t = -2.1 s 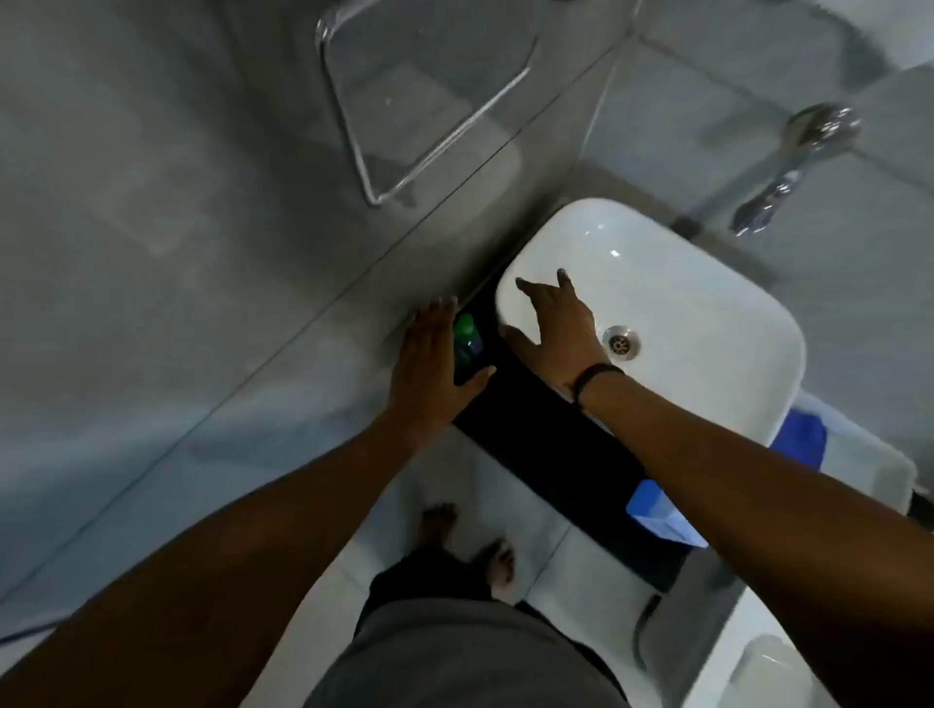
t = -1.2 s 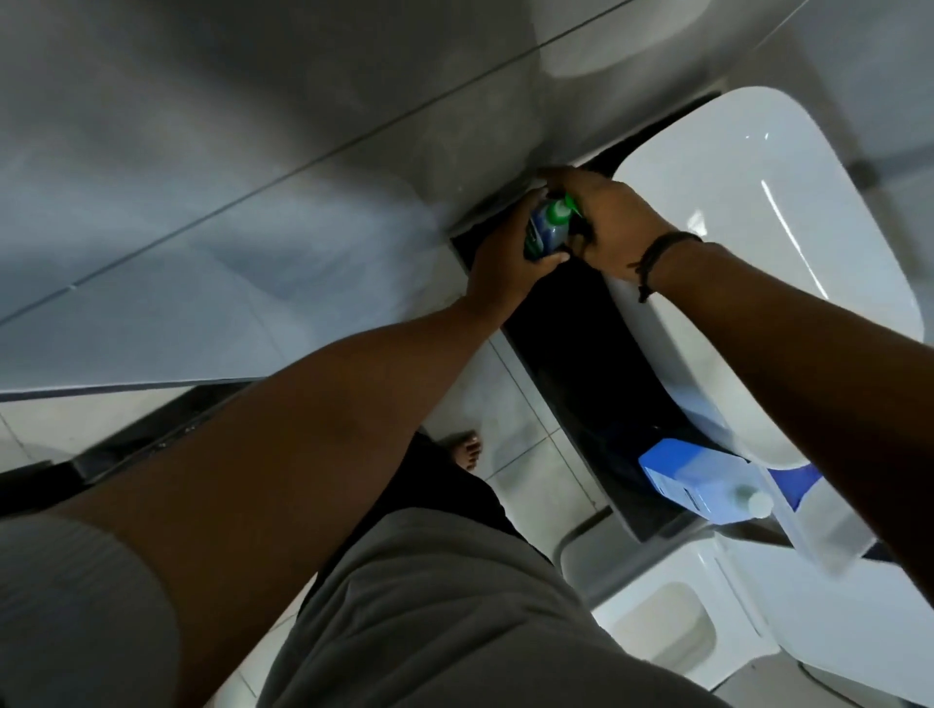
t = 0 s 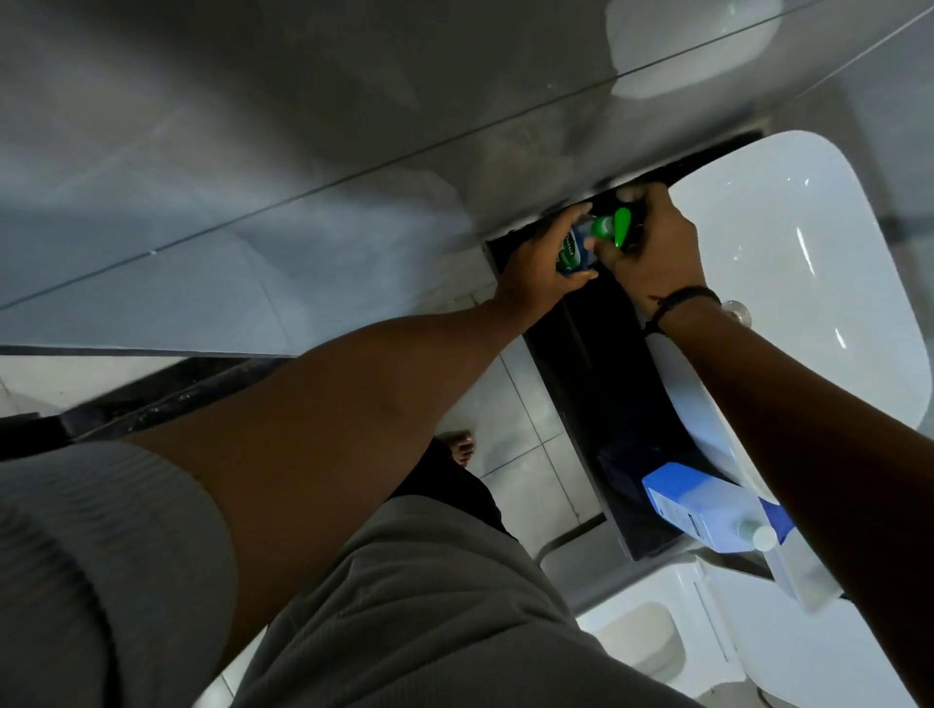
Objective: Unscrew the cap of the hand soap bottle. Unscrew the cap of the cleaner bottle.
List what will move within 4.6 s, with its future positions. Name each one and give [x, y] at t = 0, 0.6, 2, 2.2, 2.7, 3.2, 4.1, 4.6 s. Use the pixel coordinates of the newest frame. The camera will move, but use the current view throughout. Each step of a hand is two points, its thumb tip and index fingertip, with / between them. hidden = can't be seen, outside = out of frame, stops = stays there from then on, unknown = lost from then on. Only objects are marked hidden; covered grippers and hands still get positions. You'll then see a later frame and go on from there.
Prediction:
green pump cap: [610, 228] [612, 224] [586, 319] [594, 321] stops
small white screw cap: [763, 539] [763, 539] hidden hidden [752, 529] [748, 523] [737, 518] [790, 548]
left hand: [594, 276]/[570, 210] [591, 269]/[575, 209] [576, 335]/[546, 259] [618, 437]/[619, 354] [696, 554]/[716, 471] [698, 543]/[707, 463] [684, 537]/[686, 461] [690, 535]/[687, 458]
right hand: [596, 244]/[624, 201] [591, 247]/[646, 179] [583, 339]/[607, 317] [685, 405]/[706, 392] [733, 525]/[749, 514] [731, 524]/[757, 514] [718, 517]/[745, 492] [774, 543]/[795, 543]

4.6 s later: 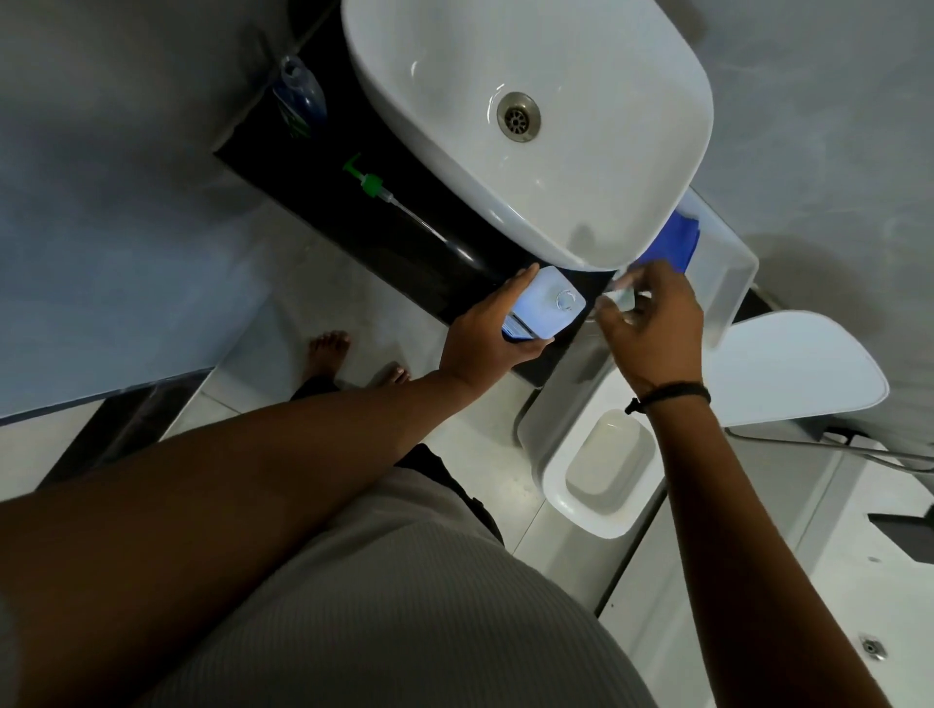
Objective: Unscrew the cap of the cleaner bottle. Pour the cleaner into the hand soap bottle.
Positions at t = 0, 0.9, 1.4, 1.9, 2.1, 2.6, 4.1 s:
clear hand soap bottle with green label: [298, 96] [298, 96] [298, 96] [308, 108] [350, 126] [414, 181] [437, 201]
cleaner bottle with blue liquid: [543, 305] [550, 306] [538, 294] [545, 264] [544, 215] [553, 147] [550, 146]
small white screw cap: [619, 299] [567, 322] stops
left hand: [550, 337]/[520, 270] [492, 342]/[448, 258] [358, 183]/[268, 116] [345, 138]/[284, 66] [381, 165]/[342, 82] [446, 224]/[417, 119] [467, 242]/[434, 143]
right hand: [603, 302]/[617, 292] [490, 339]/[566, 322] [490, 290]/[554, 289] [498, 295]/[578, 267] [501, 260]/[579, 211] [527, 225]/[603, 135] [558, 229]/[611, 107]

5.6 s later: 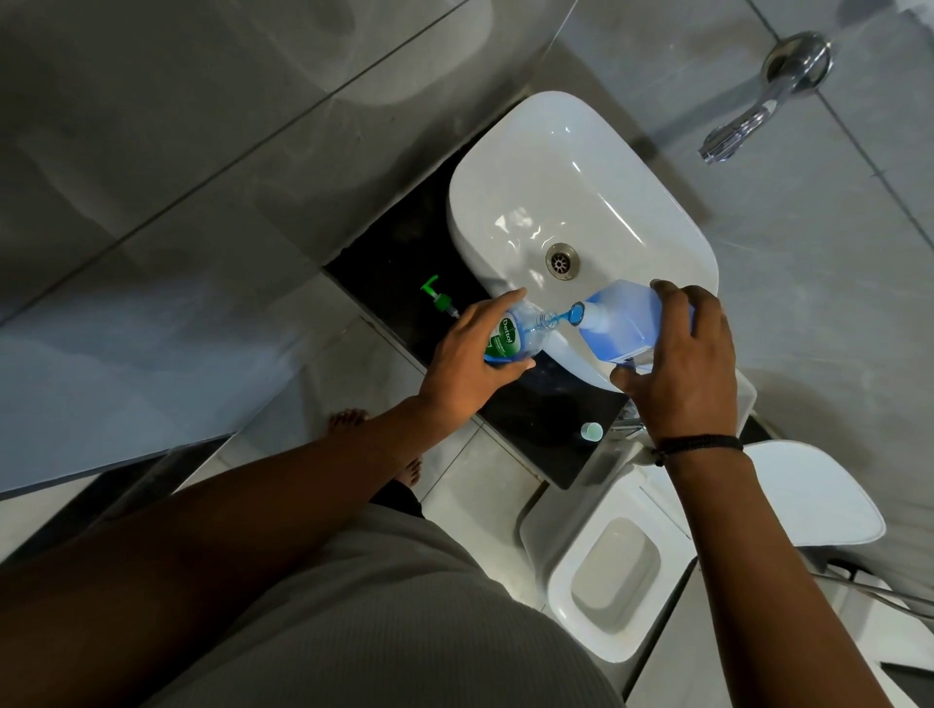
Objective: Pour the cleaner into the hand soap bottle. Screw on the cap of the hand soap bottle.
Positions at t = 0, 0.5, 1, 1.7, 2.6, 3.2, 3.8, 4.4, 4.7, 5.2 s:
clear hand soap bottle with green label: [514, 333] [514, 335] [514, 336] [514, 334] [508, 336] [507, 337] [447, 315] [398, 283] stops
cleaner bottle with blue liquid: [620, 321] [617, 322] [617, 324] [617, 323] [615, 323] [610, 325] [605, 378] [560, 389] stops
left hand: [533, 365]/[514, 292] [535, 366]/[516, 293] [534, 368]/[515, 294] [532, 366]/[515, 292] [528, 367]/[510, 295] [528, 369]/[511, 296] [470, 344]/[445, 281] [426, 307]/[395, 255] [429, 309]/[393, 254] [423, 306]/[390, 248]
right hand: [611, 366]/[656, 288] [614, 369]/[657, 290] [613, 374]/[657, 293] [612, 370]/[657, 289] [611, 370]/[656, 289] [608, 372]/[653, 293] [556, 388]/[629, 363] [521, 392]/[582, 392] [501, 415]/[555, 413] [441, 297]/[454, 289]

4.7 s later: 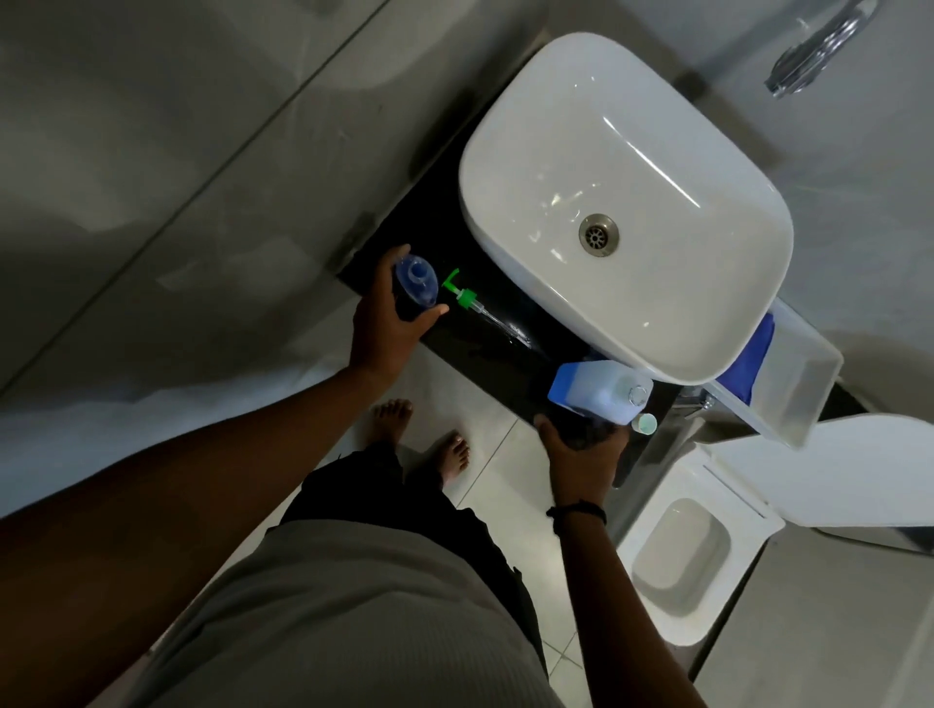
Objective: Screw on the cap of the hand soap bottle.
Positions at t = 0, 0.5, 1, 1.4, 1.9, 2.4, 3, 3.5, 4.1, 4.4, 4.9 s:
green pump cap: [466, 298] [462, 293] [489, 208] [442, 208] [409, 248] [422, 249] [413, 266] [417, 266] [421, 253] [421, 266] [418, 262]
left hand: [450, 312]/[406, 254] [443, 309]/[402, 249] [442, 310]/[404, 252] [442, 307]/[404, 251] [436, 302]/[398, 249] [439, 300]/[398, 245] [439, 295]/[394, 246] stops
right hand: [539, 420]/[600, 412] [463, 295]/[477, 283] [480, 228]/[498, 204] [438, 233]/[455, 212] [406, 272]/[403, 245] [406, 267]/[432, 255] [430, 289]/[390, 239] [439, 281]/[403, 245] [431, 272]/[436, 243] [443, 268]/[415, 244] [429, 272]/[412, 240]

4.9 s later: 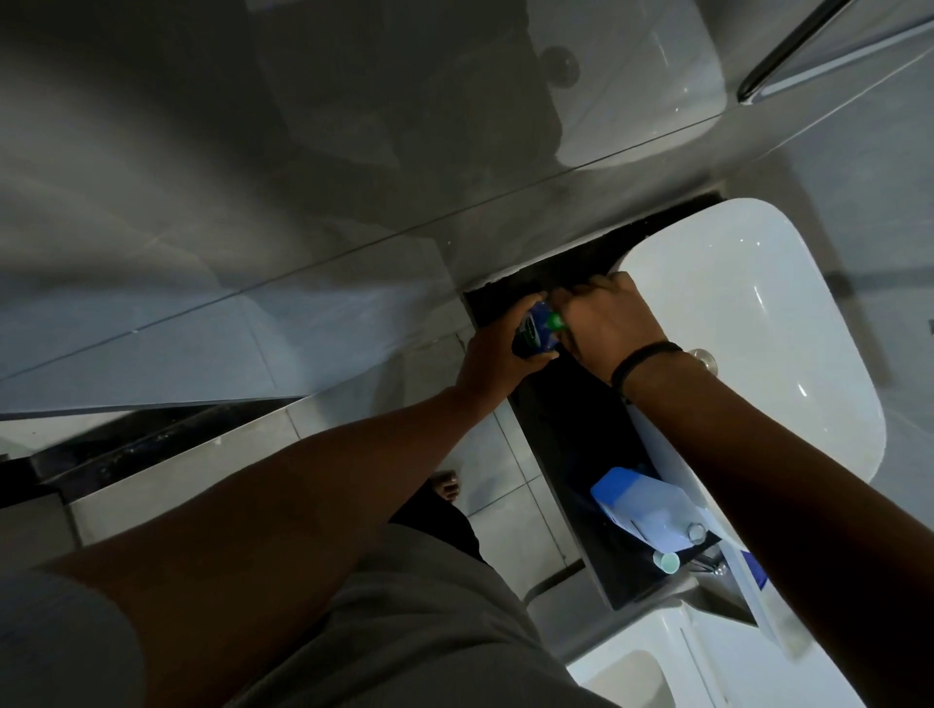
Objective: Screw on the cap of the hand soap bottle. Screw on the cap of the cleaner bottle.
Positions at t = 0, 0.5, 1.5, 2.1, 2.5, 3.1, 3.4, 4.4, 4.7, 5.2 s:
clear hand soap bottle with green label: [536, 331] [543, 312] [557, 300] stops
green pump cap: [555, 321] [570, 304] [581, 285] stops
cleaner bottle with blue liquid: [648, 509] [648, 509] [648, 509] [690, 535] [680, 531] [667, 536] [662, 535] stops
small white screw cap: [665, 561] [665, 561] [665, 561] [677, 565] [710, 579] [715, 560] [699, 553] stops
left hand: [552, 356]/[530, 297] [562, 341]/[539, 280] [586, 415]/[551, 334] [685, 574]/[700, 495] [667, 567]/[675, 482] [660, 572]/[676, 490] [655, 566]/[663, 489] [652, 564]/[659, 484] [649, 568]/[657, 487] [646, 563]/[648, 486]
right hand: [560, 334]/[558, 302] [604, 320]/[566, 291] [665, 355]/[668, 324] [660, 569]/[679, 554] [687, 573]/[709, 559] [698, 571]/[703, 538] [679, 553]/[688, 522] [690, 549]/[709, 540] [683, 554]/[694, 530] [679, 549]/[691, 516]

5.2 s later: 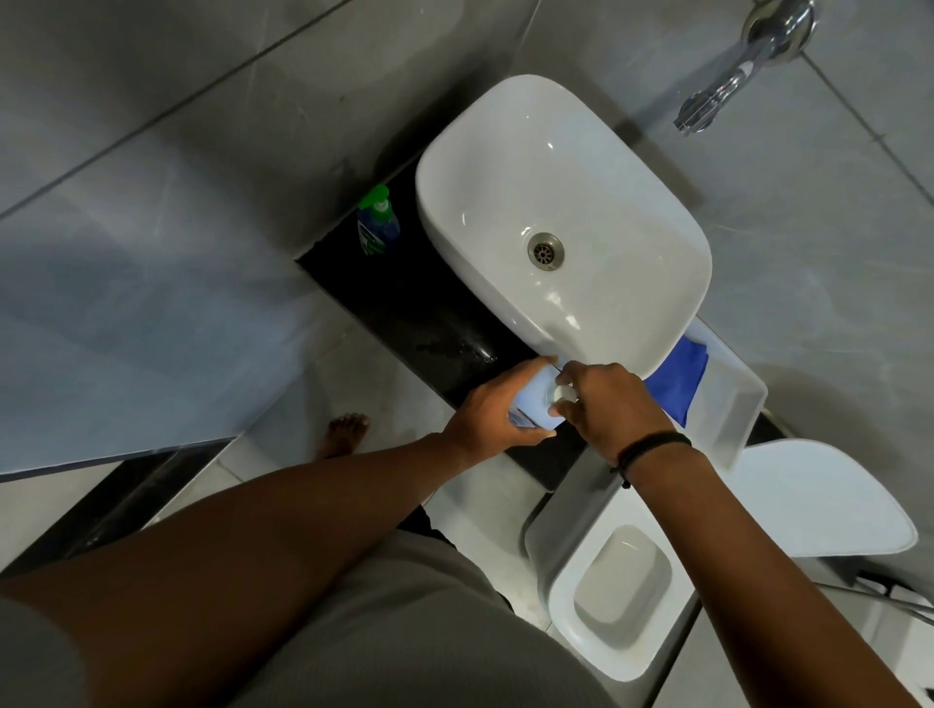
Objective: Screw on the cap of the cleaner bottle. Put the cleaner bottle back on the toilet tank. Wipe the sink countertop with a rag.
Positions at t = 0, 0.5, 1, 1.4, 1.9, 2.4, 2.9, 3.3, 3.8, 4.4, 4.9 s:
cleaner bottle with blue liquid: [537, 399] [535, 395] [542, 394] [591, 432] [728, 479] [749, 417] [761, 391] stops
small white screw cap: [566, 393] [563, 392] [566, 394] [626, 443] [772, 495] [790, 415] [799, 389] stops
blue rag: [679, 378] [679, 378] [679, 378] [679, 378] [679, 378] [679, 378] [679, 378] [682, 365] [681, 365] [609, 419] [562, 417]
left hand: [543, 430]/[524, 364] [550, 427]/[540, 358] [489, 400]/[498, 351] [514, 428]/[540, 385] [625, 449]/[643, 402] [631, 441]/[656, 393] [627, 443]/[651, 391] [628, 444]/[648, 389] [632, 443]/[655, 391] [554, 435]/[568, 387] [484, 397]/[497, 327]
right hand: [557, 402]/[560, 371] [543, 401]/[560, 374] [486, 394]/[547, 404] [549, 427]/[591, 440] [685, 468]/[702, 492] [717, 411]/[734, 433] [729, 384]/[751, 409] [674, 360]/[710, 363] [661, 374]/[683, 348] [594, 432]/[617, 406] [532, 416]/[558, 392]

